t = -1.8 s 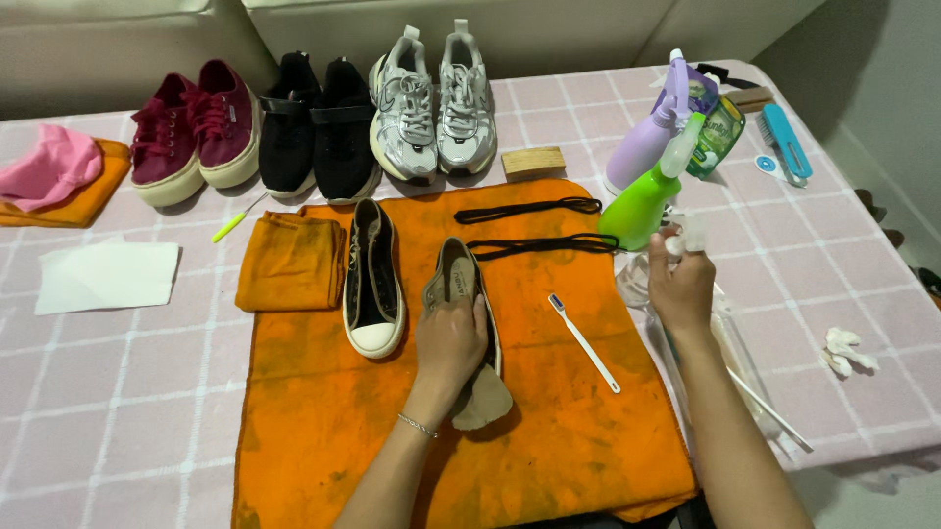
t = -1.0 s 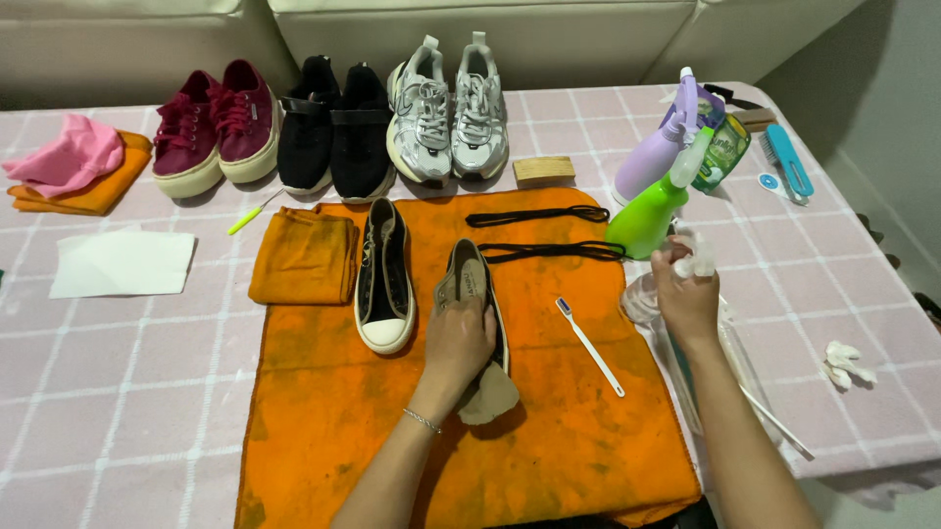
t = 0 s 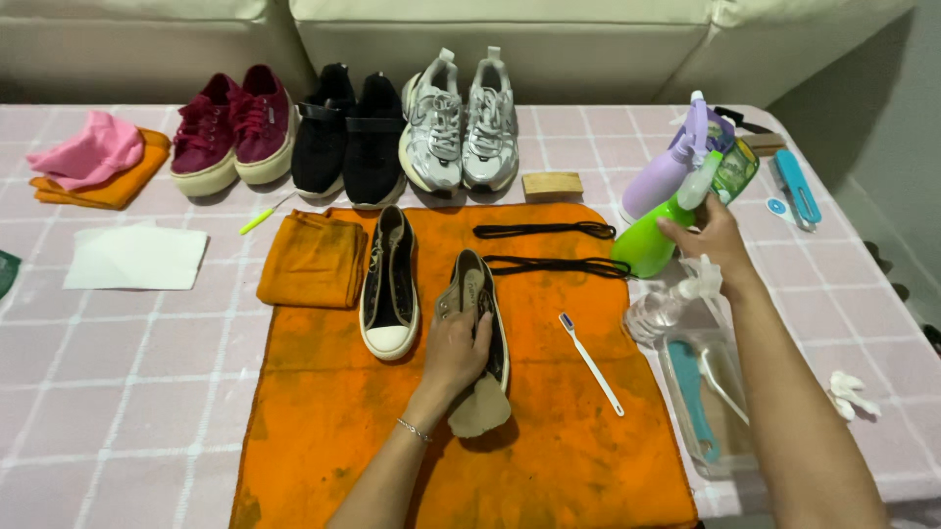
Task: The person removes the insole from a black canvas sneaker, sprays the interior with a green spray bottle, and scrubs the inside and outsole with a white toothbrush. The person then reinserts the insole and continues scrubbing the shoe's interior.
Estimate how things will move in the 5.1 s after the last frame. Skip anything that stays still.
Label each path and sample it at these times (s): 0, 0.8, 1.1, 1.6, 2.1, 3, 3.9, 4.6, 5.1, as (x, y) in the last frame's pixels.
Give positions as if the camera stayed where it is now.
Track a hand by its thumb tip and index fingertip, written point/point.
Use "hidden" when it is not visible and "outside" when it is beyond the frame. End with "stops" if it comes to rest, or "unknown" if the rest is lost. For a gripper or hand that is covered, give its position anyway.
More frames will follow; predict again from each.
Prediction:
black canvas sneaker with star logo: (478, 332) (467, 317) (464, 319) (466, 319) (469, 314) (468, 315) (496, 311) stops
green spray bottle: (660, 231) (675, 257) (605, 401) (595, 417) (585, 455) (557, 503) (648, 380) (595, 449) (592, 454)
left hand: (489, 315)/(475, 341) (453, 298)/(456, 321) (452, 298)/(454, 321) (453, 299)/(445, 326) (456, 294)/(451, 320) (455, 294)/(457, 318) (494, 334)/(496, 329) (520, 340)/(511, 330) (517, 346)/(519, 334)
right hand: (660, 221)/(677, 194) (674, 196)/(700, 142) (585, 346)/(583, 291) (568, 347)/(571, 338) (543, 396)/(549, 396) (510, 503)/(510, 472) (603, 310)/(608, 282) (509, 400)/(505, 372) (508, 401)/(506, 367)

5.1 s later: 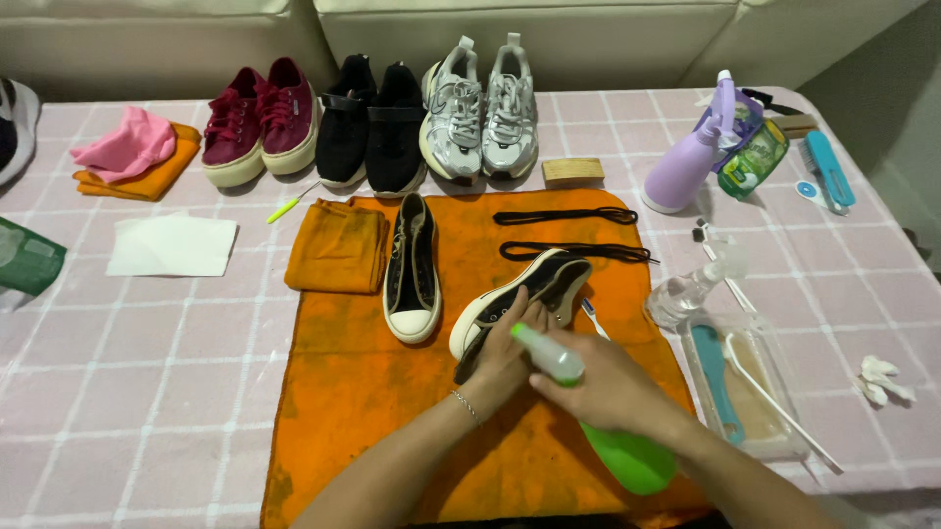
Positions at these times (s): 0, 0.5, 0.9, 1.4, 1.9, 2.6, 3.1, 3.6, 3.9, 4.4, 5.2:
black canvas sneaker with star logo: (520, 297) (505, 289) (504, 284) (506, 282) (505, 286) (503, 294) (503, 301) (504, 307) stops
green spray bottle: (617, 435) (878, 234) (764, 193) (697, 228) stops
white toothbrush: (593, 317) (593, 317) (593, 317) (593, 317) (593, 317) (594, 323) (543, 298) (492, 331) (503, 261) (503, 240) (502, 251)
left hand: (538, 332)/(540, 320) (504, 307)/(505, 305) (514, 294)/(498, 308) (514, 292)/(503, 304) (513, 292)/(502, 291) (506, 294)/(486, 309) (494, 272)/(490, 302) (488, 273)/(475, 299) (487, 282)/(504, 302) (486, 277)/(508, 294) (485, 286)/(504, 297)
right hand: (532, 383)/(529, 350) outside (782, 132)/(801, 113) (705, 183)/(711, 169) (725, 219)/(738, 187) (602, 354)/(616, 352) (595, 340)/(590, 330) (538, 399)/(519, 362) (555, 334)/(536, 305) (572, 320)/(551, 302) (577, 310)/(557, 307)

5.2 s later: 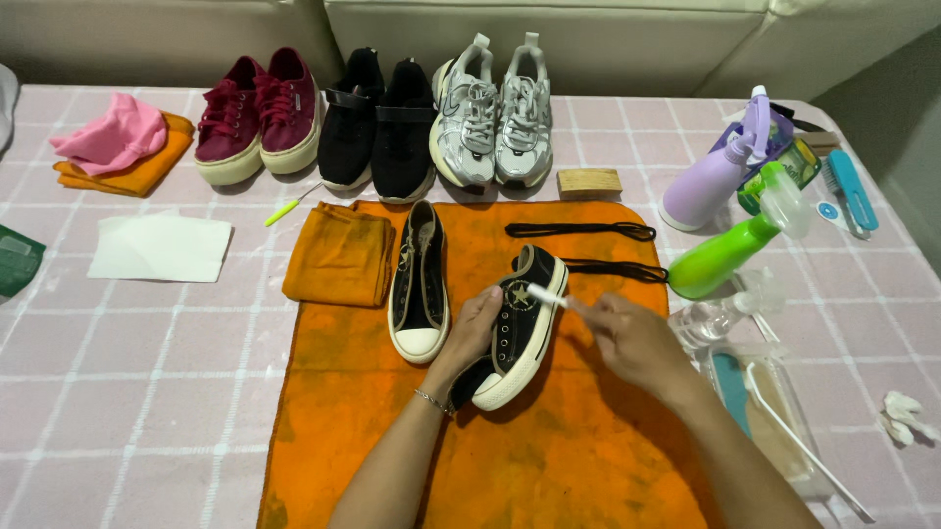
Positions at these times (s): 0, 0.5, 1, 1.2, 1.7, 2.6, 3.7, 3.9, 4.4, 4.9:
white toothbrush: (569, 306) (563, 320) (572, 290) (547, 316) (563, 289) (594, 274) (547, 358) (573, 285) (576, 285) (546, 351)
right hand: (598, 332)/(577, 327) (597, 344)/(581, 349) (601, 316)/(582, 308) (579, 336)/(557, 326) (585, 311)/(560, 291) (610, 300)/(596, 284) (572, 368)/(544, 363) (594, 304)/(572, 291) (596, 309)/(584, 302) (570, 366)/(546, 360)

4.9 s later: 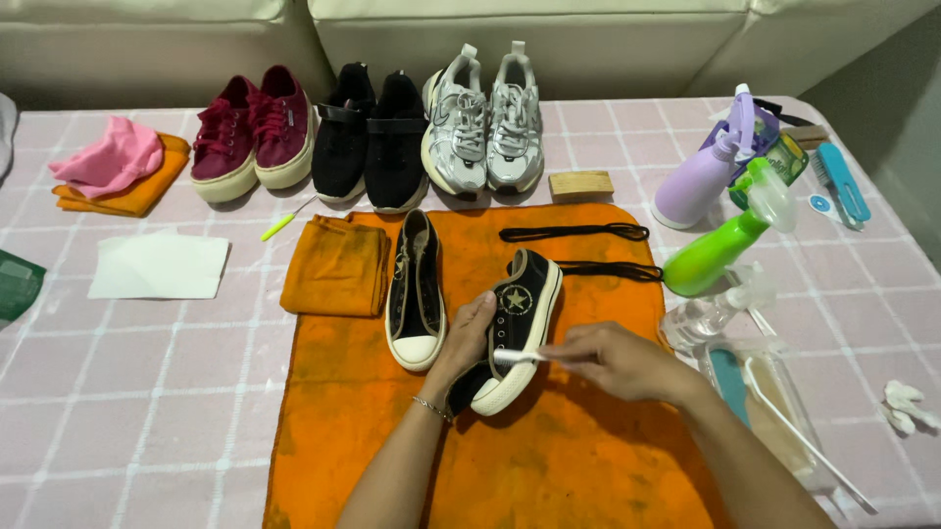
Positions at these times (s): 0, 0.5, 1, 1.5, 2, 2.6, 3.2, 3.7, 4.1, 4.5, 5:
black canvas sneaker with star logo: (515, 329) (514, 332) (536, 351) (540, 349) (541, 367) (525, 371) (508, 376) (505, 380) stops
white toothbrush: (540, 356) (555, 319) (582, 339) (619, 343) (598, 357) (585, 377) (558, 395) (573, 363) (568, 363) (571, 370) (581, 344)
left hand: (496, 299)/(516, 312) (493, 300)/(510, 312) (542, 315)/(527, 316) (566, 296)/(543, 314) (551, 320)/(520, 340) (519, 318)/(515, 335) (497, 311)/(493, 331) stops
right hand: (565, 369)/(540, 364) (580, 337)/(559, 327) (602, 356)/(577, 341) (631, 361)/(622, 335) (618, 386)/(603, 352) (598, 401)/(586, 368) (580, 416)/(558, 390) (602, 387)/(577, 361) (594, 386)/(568, 359) (599, 376)/(572, 361) (603, 365)/(584, 338)

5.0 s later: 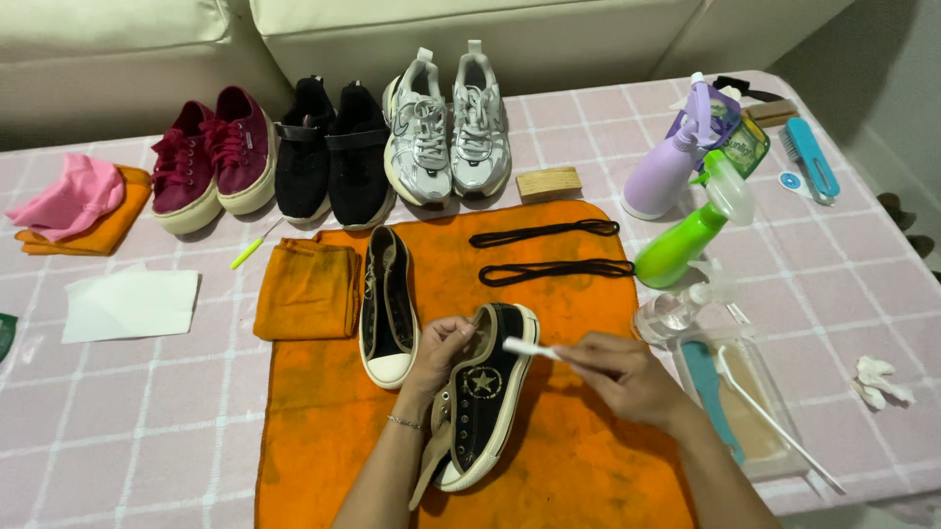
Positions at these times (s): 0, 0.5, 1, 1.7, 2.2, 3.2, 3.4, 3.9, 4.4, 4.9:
black canvas sneaker with star logo: (484, 395) (485, 383) (482, 374) (483, 375) (483, 376) (488, 392) (487, 393) (483, 386) (480, 368) (491, 374)
white toothbrush: (550, 353) (566, 332) (556, 334) (558, 330) (545, 359) (555, 356) (553, 373) (541, 366) (515, 384) (536, 388)
left hand: (473, 328)/(469, 348) (470, 321)/(465, 343) (476, 333)/(464, 340) (481, 336)/(466, 343) (477, 338)/(464, 345) (484, 369)/(467, 375) (483, 373)/(468, 377) (480, 362)/(465, 368) (480, 312)/(474, 317) (503, 319)/(495, 325)
right hand: (573, 371)/(551, 347) (587, 353)/(571, 327) (577, 355)/(563, 331) (580, 345)/(565, 335) (568, 372)/(553, 355) (581, 377)/(566, 353) (584, 390)/(564, 369) (575, 379)/(552, 365) (541, 400)/(515, 385) (554, 403)/(534, 384)

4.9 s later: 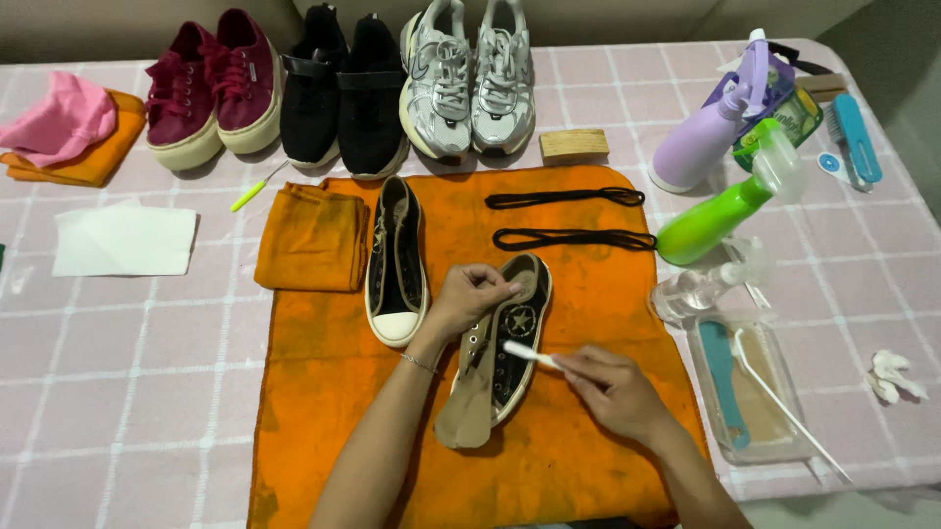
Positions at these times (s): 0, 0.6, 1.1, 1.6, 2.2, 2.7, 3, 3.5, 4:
black canvas sneaker with star logo: (503, 342) (502, 343) (502, 344) (501, 344) (505, 345) (509, 344) (507, 345) (512, 342) (547, 286)
white toothbrush: (548, 360) (545, 367) (547, 337) (553, 343) (548, 379) (560, 380) (550, 367) (580, 362) (657, 330)
left hand: (520, 288)/(510, 293) (522, 289)/(509, 297) (529, 295)/(515, 295) (529, 297)/(515, 297) (523, 288)/(512, 300) (472, 357)/(488, 347) (444, 407)/(480, 391) (544, 318)/(509, 289) (537, 300)/(528, 306)
right hand: (567, 377)/(547, 356) (565, 380)/(543, 361) (567, 354)/(547, 338) (572, 359)/(552, 345) (568, 387)/(546, 374) (580, 388)/(560, 376) (566, 381)/(547, 362) (595, 378)/(581, 357) (666, 362)/(668, 333)

